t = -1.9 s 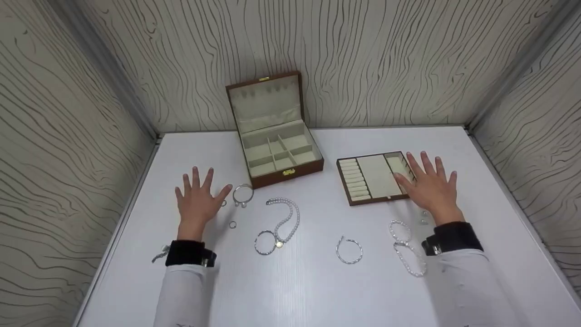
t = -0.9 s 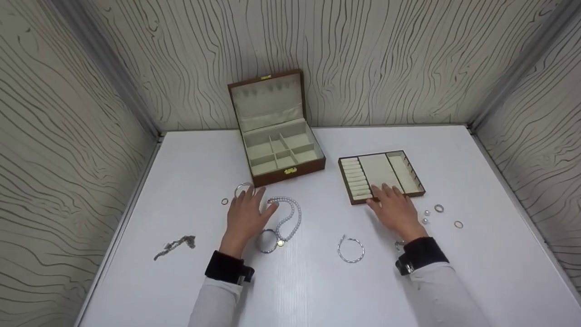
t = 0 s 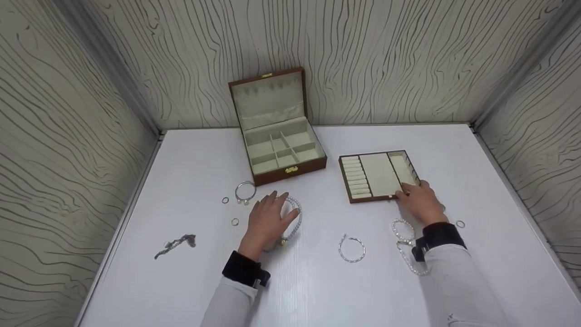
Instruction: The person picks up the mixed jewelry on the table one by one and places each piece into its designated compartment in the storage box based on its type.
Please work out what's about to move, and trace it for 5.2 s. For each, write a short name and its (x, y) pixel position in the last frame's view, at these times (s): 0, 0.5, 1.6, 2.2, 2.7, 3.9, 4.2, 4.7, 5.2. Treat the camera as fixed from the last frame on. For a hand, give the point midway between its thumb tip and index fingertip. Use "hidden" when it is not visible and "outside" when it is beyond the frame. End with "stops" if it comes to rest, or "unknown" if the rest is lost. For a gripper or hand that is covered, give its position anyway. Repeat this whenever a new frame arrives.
brown jewelry tray with cream lining: (381, 177) (365, 186) (338, 197) (336, 203) stops
pearl stud earring: (428, 212) (428, 212) (428, 212) (428, 212) (428, 212) (427, 207) (427, 206) (416, 195) (370, 197)
left hand: (300, 209) (309, 213) (315, 217) (310, 219) (308, 223) stops
right hand: (405, 195) (392, 205) (370, 215) (380, 213) (382, 216) (435, 214) (434, 216) (423, 203) (379, 205)

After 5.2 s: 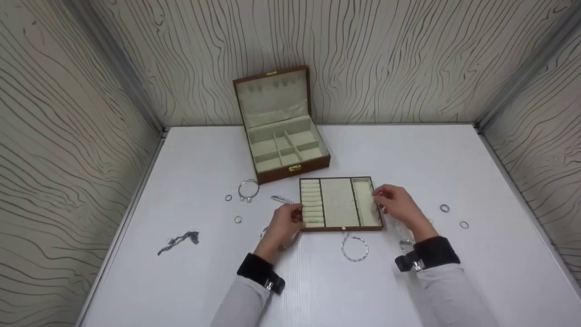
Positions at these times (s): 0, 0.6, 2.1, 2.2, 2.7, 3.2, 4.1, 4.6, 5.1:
pearl stud earring: (373, 196) (350, 196) (346, 200) stops
pearl stud earring: (431, 218) (431, 218) (431, 218) (431, 218) (431, 218) (431, 218) (420, 215) (383, 201) (354, 196)
right hand: (382, 205) (357, 202) (357, 206) (364, 208) (429, 218) (430, 225) (423, 225) (388, 209) (363, 202)

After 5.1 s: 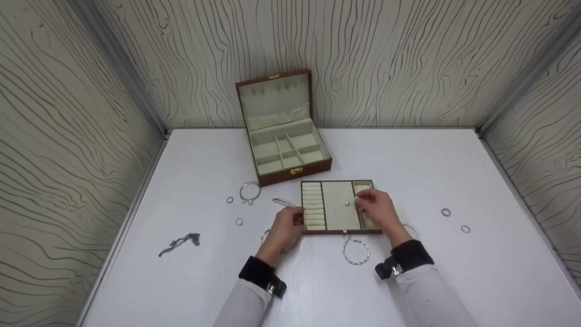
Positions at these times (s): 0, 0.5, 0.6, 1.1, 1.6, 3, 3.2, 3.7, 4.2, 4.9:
left hand: (312, 226) (311, 226) (312, 226) (311, 226) (311, 225) (311, 225) (311, 224) (311, 216) stops
right hand: (364, 205) (362, 207) (362, 207) (360, 207) (359, 208) (363, 210) (371, 212) (402, 210) (440, 213) (448, 222)

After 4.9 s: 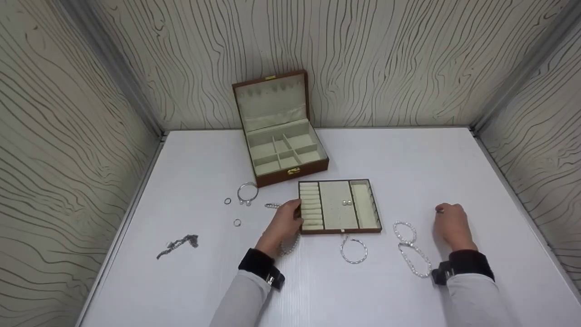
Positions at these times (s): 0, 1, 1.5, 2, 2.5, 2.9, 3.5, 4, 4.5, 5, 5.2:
thick silver ring: (439, 210) (440, 214) (428, 211) (379, 204) (332, 218) (317, 220) (313, 223) stops
right hand: (445, 220) (445, 222) (433, 219) (386, 209) (339, 224) (323, 228) (320, 230) (320, 231) (319, 233) stops

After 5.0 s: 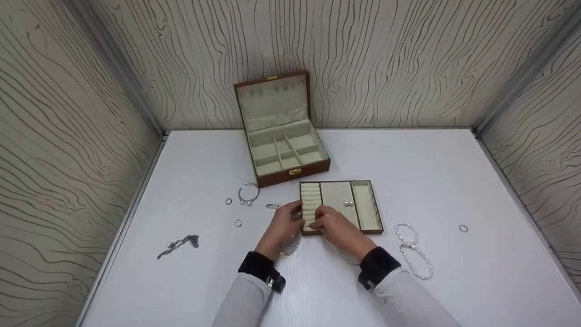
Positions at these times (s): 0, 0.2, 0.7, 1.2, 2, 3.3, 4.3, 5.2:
thin silver ring: (463, 228) (463, 228) (463, 228) (463, 228) hidden (463, 227) (461, 226) (411, 208)
right hand: (319, 236) (319, 236) (319, 236) (350, 227) (449, 223) (469, 234) (467, 235) (417, 214)

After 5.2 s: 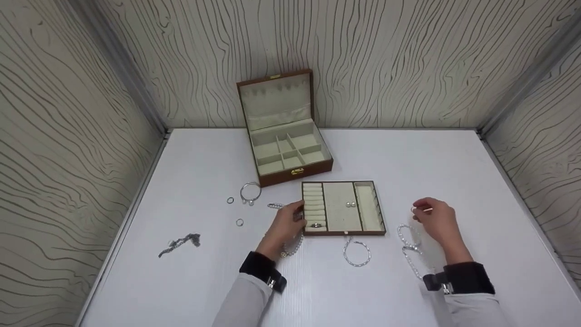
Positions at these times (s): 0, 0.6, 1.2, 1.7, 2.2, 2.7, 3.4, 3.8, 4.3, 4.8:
thin silver ring: (414, 210) (367, 207) (319, 219) stops
right hand: (420, 216) (373, 215) (325, 226) (321, 227) (321, 228) (319, 229) (319, 230) (318, 228) (320, 225) (322, 224)

